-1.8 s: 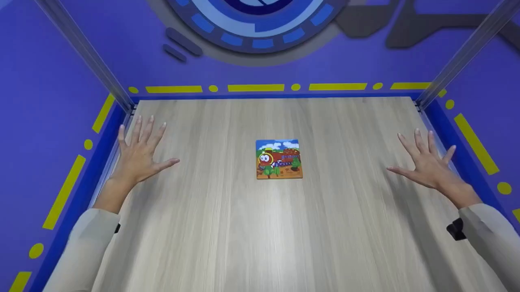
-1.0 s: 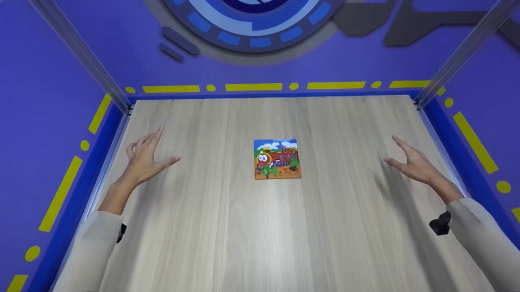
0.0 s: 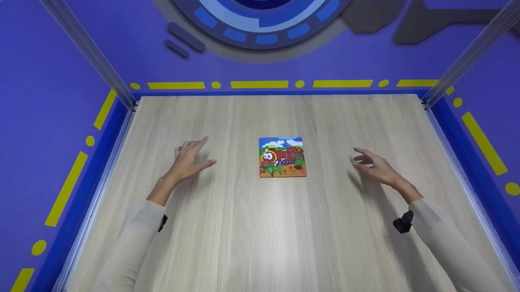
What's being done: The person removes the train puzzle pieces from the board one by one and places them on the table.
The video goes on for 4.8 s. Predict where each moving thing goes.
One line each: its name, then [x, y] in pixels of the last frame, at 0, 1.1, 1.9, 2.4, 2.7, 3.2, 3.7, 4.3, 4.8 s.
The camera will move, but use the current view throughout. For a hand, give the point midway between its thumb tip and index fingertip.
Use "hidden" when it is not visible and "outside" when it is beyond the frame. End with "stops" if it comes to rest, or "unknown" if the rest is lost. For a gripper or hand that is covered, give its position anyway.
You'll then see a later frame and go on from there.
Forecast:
square train puzzle board: [282, 157] [282, 156] [271, 165] stops
corner puzzle piece with cloud and red wagon: [295, 147] [295, 147] [295, 147] [295, 147] [295, 147] [295, 147] [287, 142] stops
left hand: [215, 153] [281, 155] [277, 160] stops
right hand: [357, 160] [308, 162] [294, 174] [293, 164] [289, 158] stops

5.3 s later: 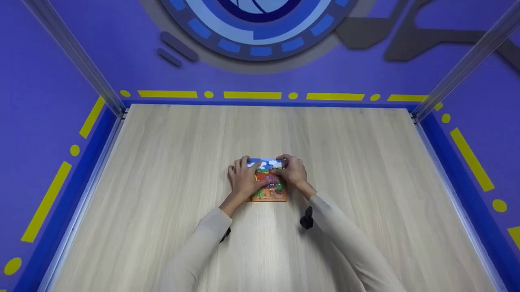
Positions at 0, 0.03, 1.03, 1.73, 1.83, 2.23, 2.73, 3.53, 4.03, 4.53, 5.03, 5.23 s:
corner puzzle piece with cloud and red wagon: [276, 165] [276, 165] [308, 165] [348, 171] [351, 171] [360, 173] stops
left hand: [270, 173] [270, 173] [270, 173] [270, 172] [270, 173] [270, 173] [270, 173] [258, 173] stops
right hand: [278, 168] [278, 168] [312, 166] [351, 171] [357, 171] [365, 174] [364, 174] [346, 169] [307, 171] [279, 170] [274, 168] [274, 166]

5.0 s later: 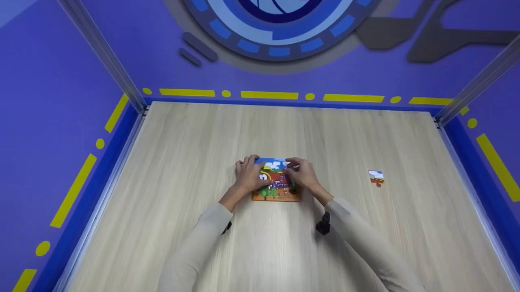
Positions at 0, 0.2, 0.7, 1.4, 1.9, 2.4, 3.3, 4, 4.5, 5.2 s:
edge puzzle piece with blue sky and cloud: [275, 166] [275, 166] [275, 166] [275, 165] [276, 164] [284, 164] [334, 165] [348, 171] stops
right hand: [288, 168] [288, 166] [284, 166] [283, 166] [282, 164] [292, 165] [341, 166] [356, 173] stops

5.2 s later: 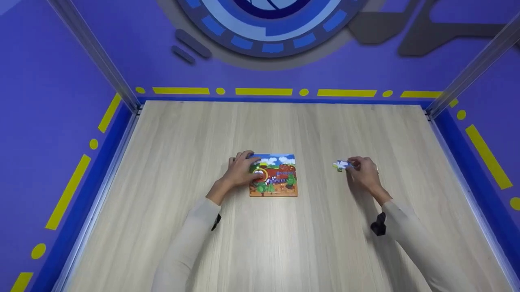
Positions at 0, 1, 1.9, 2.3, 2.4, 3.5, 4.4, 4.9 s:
corner puzzle piece with sky and greenery: [260, 163] [260, 163] [260, 163] [259, 163] [259, 163] [260, 161] [287, 159] [308, 162]
right hand: [351, 167] [293, 163] [268, 163] [266, 163] [266, 163] [266, 162] [293, 160] [315, 162]

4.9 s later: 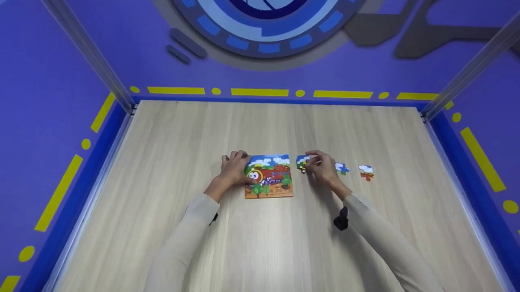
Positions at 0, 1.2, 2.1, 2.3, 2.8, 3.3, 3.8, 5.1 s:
red train carriage puzzle piece: [281, 176] [281, 176] [281, 176] [281, 176] [282, 175] [281, 173] [279, 173] [331, 172]
left hand: [258, 171] [258, 171] [277, 186] [277, 188] [278, 184] stops
right hand: [310, 163] [316, 165] [286, 180] [287, 181] [288, 181] [288, 177] [286, 177] [335, 172]

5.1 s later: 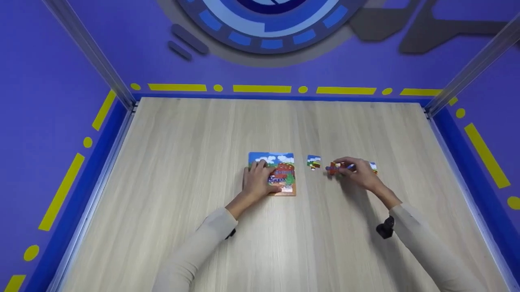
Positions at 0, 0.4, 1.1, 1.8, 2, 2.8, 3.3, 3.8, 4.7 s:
red train carriage puzzle piece: [335, 170] [359, 170] [370, 186] [374, 190] stops
left hand: [282, 180] [281, 180] [281, 181] [282, 181] [282, 181] [276, 179] [264, 181] stops
right hand: [339, 169] [362, 170] [373, 185] [377, 189] [379, 191] [370, 183] [333, 181] [301, 179] [274, 175]

